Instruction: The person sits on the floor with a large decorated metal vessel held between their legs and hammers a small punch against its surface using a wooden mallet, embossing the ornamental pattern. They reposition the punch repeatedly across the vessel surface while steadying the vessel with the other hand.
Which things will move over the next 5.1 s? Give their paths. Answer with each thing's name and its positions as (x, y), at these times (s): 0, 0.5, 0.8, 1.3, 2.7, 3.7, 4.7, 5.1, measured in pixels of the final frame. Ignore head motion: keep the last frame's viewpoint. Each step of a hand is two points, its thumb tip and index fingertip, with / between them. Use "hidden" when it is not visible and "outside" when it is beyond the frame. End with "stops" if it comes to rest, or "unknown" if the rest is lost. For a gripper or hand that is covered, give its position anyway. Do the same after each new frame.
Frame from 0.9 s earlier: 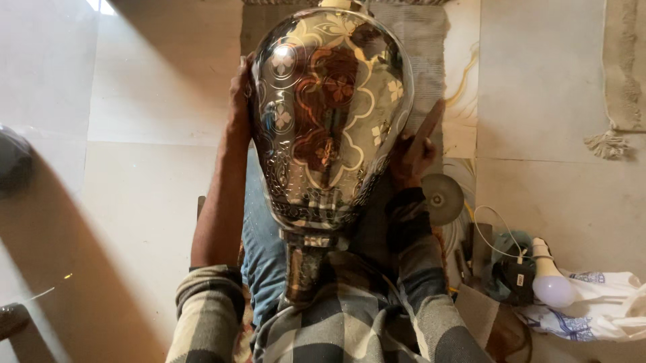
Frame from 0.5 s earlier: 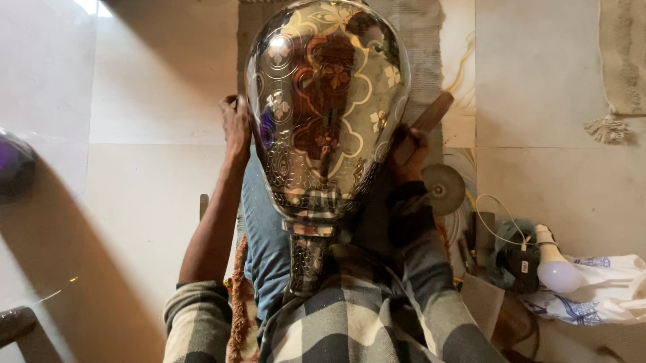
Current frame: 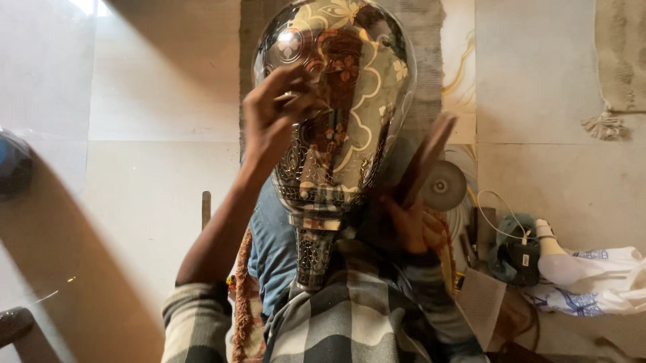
wooden stick mallet: (422, 167) (394, 212) (390, 207) (393, 207) (401, 157) (353, 101) (325, 108) (323, 68)
small metal punch: hidden (374, 94) (377, 110) (375, 122) (372, 137) (327, 129) (313, 141) (330, 124)
left hand: (304, 97)/(308, 71) (359, 106)/(381, 80) (356, 108)/(385, 95) (351, 125)/(382, 113) (355, 130)/(377, 135) (323, 133)/(331, 112) (313, 144)/(315, 124) (322, 131)/(332, 119)
right hand: (383, 196)/(386, 187) (375, 241)/(378, 228) (371, 239)/(378, 221) (369, 237)/(374, 231) (400, 200)/(415, 183) (411, 113)/(409, 88) (377, 108)/(387, 110) (387, 112)/(394, 104)

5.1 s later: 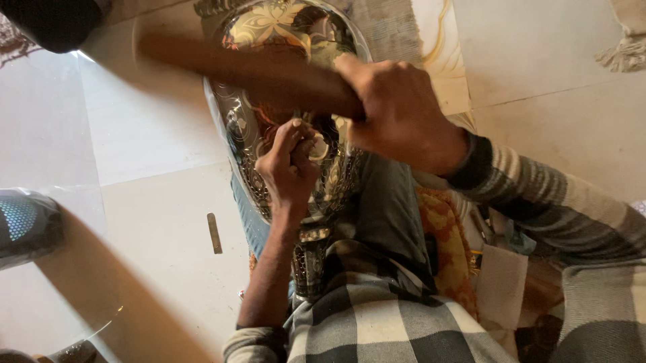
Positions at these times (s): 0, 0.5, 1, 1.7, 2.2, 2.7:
wooden stick mallet: (273, 78) (316, 94) (343, 97) (387, 200) (416, 196) (411, 190)
small metal punch: (302, 129) (317, 126) (322, 128) (356, 130) (357, 151) (355, 138)
left hand: (296, 137)/(301, 124) (304, 136)/(320, 121) (314, 129)/(323, 117) (340, 122)/(361, 127) (342, 132)/(360, 148) (333, 124)/(355, 133)
right hand: (351, 106)/(355, 96) (381, 121)/(376, 104) (387, 143)/(390, 128) (368, 230)/(370, 216) (375, 222)/(385, 217) (384, 213)/(393, 200)

